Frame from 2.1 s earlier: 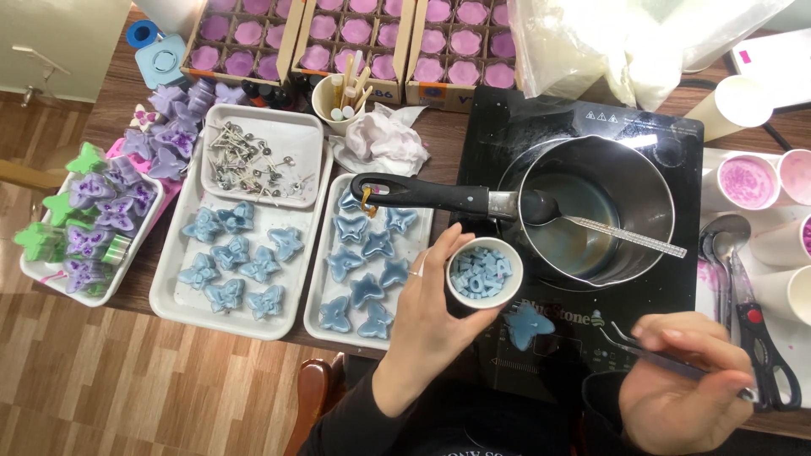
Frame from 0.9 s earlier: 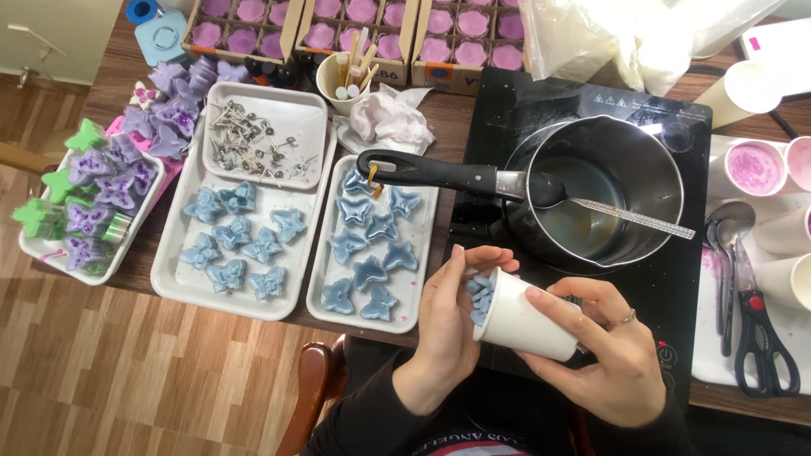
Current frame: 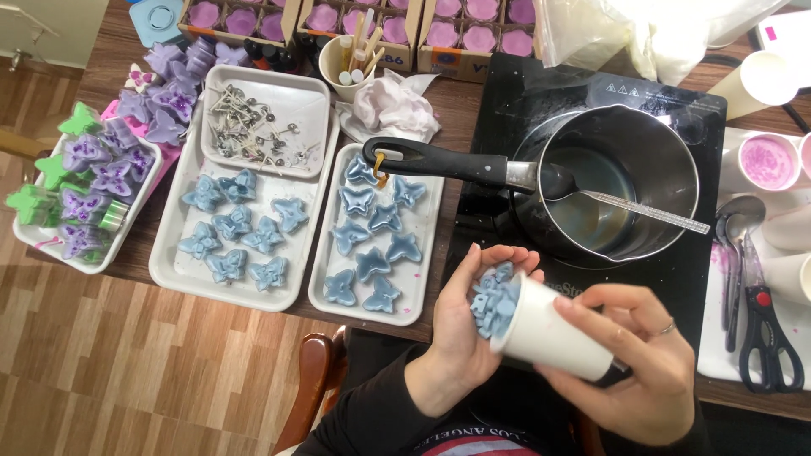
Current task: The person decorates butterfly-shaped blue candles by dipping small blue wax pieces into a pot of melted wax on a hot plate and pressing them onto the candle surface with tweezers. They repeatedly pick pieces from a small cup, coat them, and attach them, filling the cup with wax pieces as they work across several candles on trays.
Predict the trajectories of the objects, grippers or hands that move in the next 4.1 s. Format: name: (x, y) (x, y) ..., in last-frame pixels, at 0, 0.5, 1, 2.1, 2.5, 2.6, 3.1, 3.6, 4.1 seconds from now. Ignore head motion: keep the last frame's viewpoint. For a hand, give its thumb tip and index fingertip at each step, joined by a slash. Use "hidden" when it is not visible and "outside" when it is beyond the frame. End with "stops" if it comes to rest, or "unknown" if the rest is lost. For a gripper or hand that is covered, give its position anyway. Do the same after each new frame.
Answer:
white paper cup of blue wax pieces: (549, 327) (566, 328) (569, 340) (612, 339) (602, 342) (597, 344) (585, 336) (656, 348) (603, 340)
handful of small blue wax pieces: (492, 301) (487, 302) (491, 304) (501, 310) (499, 309) (499, 309) (495, 315) (477, 320) (480, 317)
left hand: (472, 248)/(508, 255) (457, 248)/(498, 233) (464, 252)/(505, 235) (472, 256)/(521, 239) (468, 256)/(515, 239) (469, 256)/(516, 240) (467, 259)/(517, 245) (445, 262)/(490, 248) (460, 264)/(491, 262)
right hand: (544, 356)/(563, 297) (557, 362)/(589, 292) (572, 364)/(598, 300) (598, 341)/(649, 285) (595, 358)/(645, 298) (589, 361)/(646, 300) (565, 357)/(637, 296) (591, 343)/(640, 275) (564, 321)/(633, 283)

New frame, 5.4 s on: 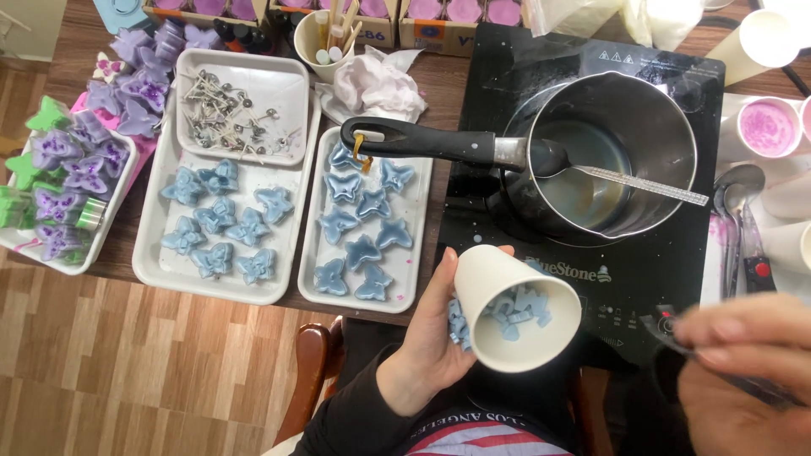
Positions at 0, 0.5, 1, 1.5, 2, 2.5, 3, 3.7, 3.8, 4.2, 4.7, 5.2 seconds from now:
white paper cup of blue wax pieces: (513, 308) (499, 292) (501, 298) (501, 302) (502, 304) (503, 304) (503, 297) stops
metal tweezers: (722, 369) (608, 349) (512, 328) (539, 322) (513, 319) (548, 321) (539, 317) (526, 311) (534, 311) (525, 311) (533, 307) (541, 303)
left hand: (448, 249)/(515, 253) (431, 244)/(491, 242) (434, 248)/(490, 244) (435, 246)/(496, 248) (436, 247)/(497, 250) (436, 247)/(498, 250) (437, 247)/(498, 247) (434, 246)/(491, 245) stops
right hand: (785, 379)/(717, 345) (607, 364)/(611, 326) (514, 374)/(528, 347) (540, 354)/(558, 337) (511, 354)/(529, 340) (551, 345)/(564, 337) (513, 338)/(525, 326) (527, 348)/(540, 334) (536, 346)/(551, 331) (542, 348)/(547, 316) (539, 352)/(531, 316) (527, 360)/(516, 323)

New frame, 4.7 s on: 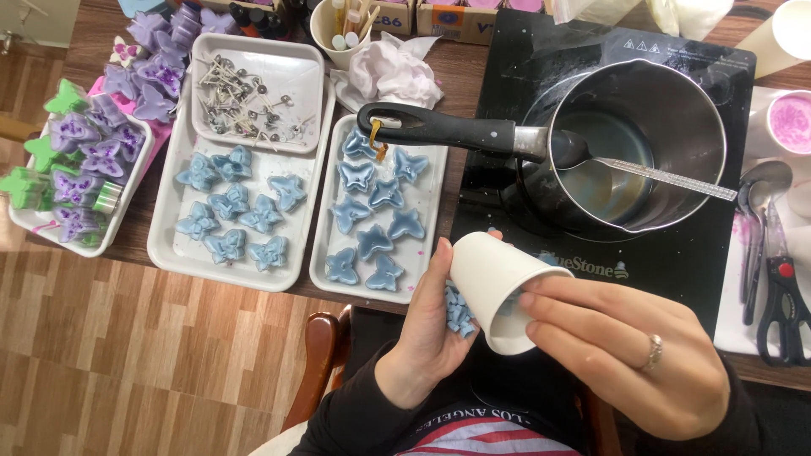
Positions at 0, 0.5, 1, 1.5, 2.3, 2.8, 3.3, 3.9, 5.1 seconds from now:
white paper cup of blue wax pieces: (507, 290) (508, 291) (506, 293) (505, 285) (506, 290) (512, 292) (513, 292) (512, 290) (474, 271)
metal tweezers: (543, 307) (552, 303) (560, 299) (608, 298) (534, 313) (524, 307) (524, 312) (576, 312) (632, 315)
handful of small blue wax pieces: (457, 312) (459, 312) (455, 314) (454, 315) (457, 313) (462, 313) (462, 314) (464, 313) (439, 309)
left hand: (437, 241)/(496, 237) (437, 244)/(495, 239) (438, 242)/(499, 242) (440, 241)/(498, 239) (437, 242)/(497, 237) (443, 243)/(501, 241) (444, 245)/(500, 242) (441, 243)/(497, 237) (410, 238)/(464, 228)
right hand: (549, 354)/(541, 316) (536, 362)/(526, 324) (588, 309)/(595, 291) (605, 292)/(607, 280) (558, 351)/(564, 338) (566, 345)/(560, 322) (571, 339)/(567, 326) (569, 323)/(569, 308) (637, 316)/(647, 303)

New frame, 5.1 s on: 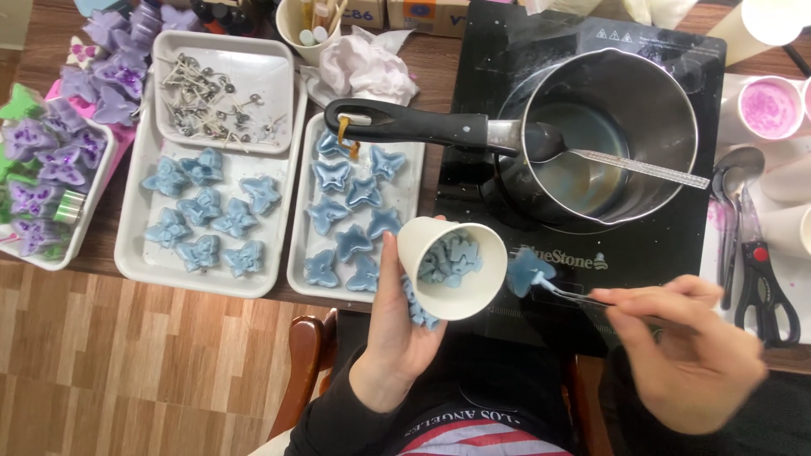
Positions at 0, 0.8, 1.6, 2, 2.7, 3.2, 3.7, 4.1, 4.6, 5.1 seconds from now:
white paper cup of blue wax pieces: (452, 267) (448, 267) (498, 292) (487, 281) (491, 267) (486, 268) (476, 271) (468, 270) (482, 274) (495, 271)
metal tweezers: (608, 305) (592, 303) (557, 301) (540, 306) (521, 272) (591, 290) (644, 298) (635, 298) (721, 327) hidden
handful of small blue wax pieces: (418, 308) (423, 317) (450, 325) (443, 321) (447, 314) (442, 313) (438, 321) (436, 321) (445, 322) (440, 316)
small T-shaped blue wax piece: (540, 279) (536, 272) (485, 282) (468, 293) (462, 261) (519, 272) (599, 268) (596, 267) (596, 266) hidden
left hand: (386, 237)/(441, 224) (386, 238)/(440, 227) (434, 249)/(492, 246) (426, 253)/(466, 261) (429, 257)/(466, 265) (426, 256)/(462, 263) (422, 254)/(457, 258) (421, 257)/(455, 256) (428, 255)/(464, 258) (423, 254)/(459, 263)
right hand: (613, 307)/(622, 293) (597, 303)/(606, 299) (585, 299)/(598, 288) (564, 302)/(575, 293) (542, 271)/(548, 260) (626, 293)/(638, 288) (653, 299)/(660, 294) (637, 293)/(648, 288) (707, 315)/(709, 300) (531, 315)/(522, 294)

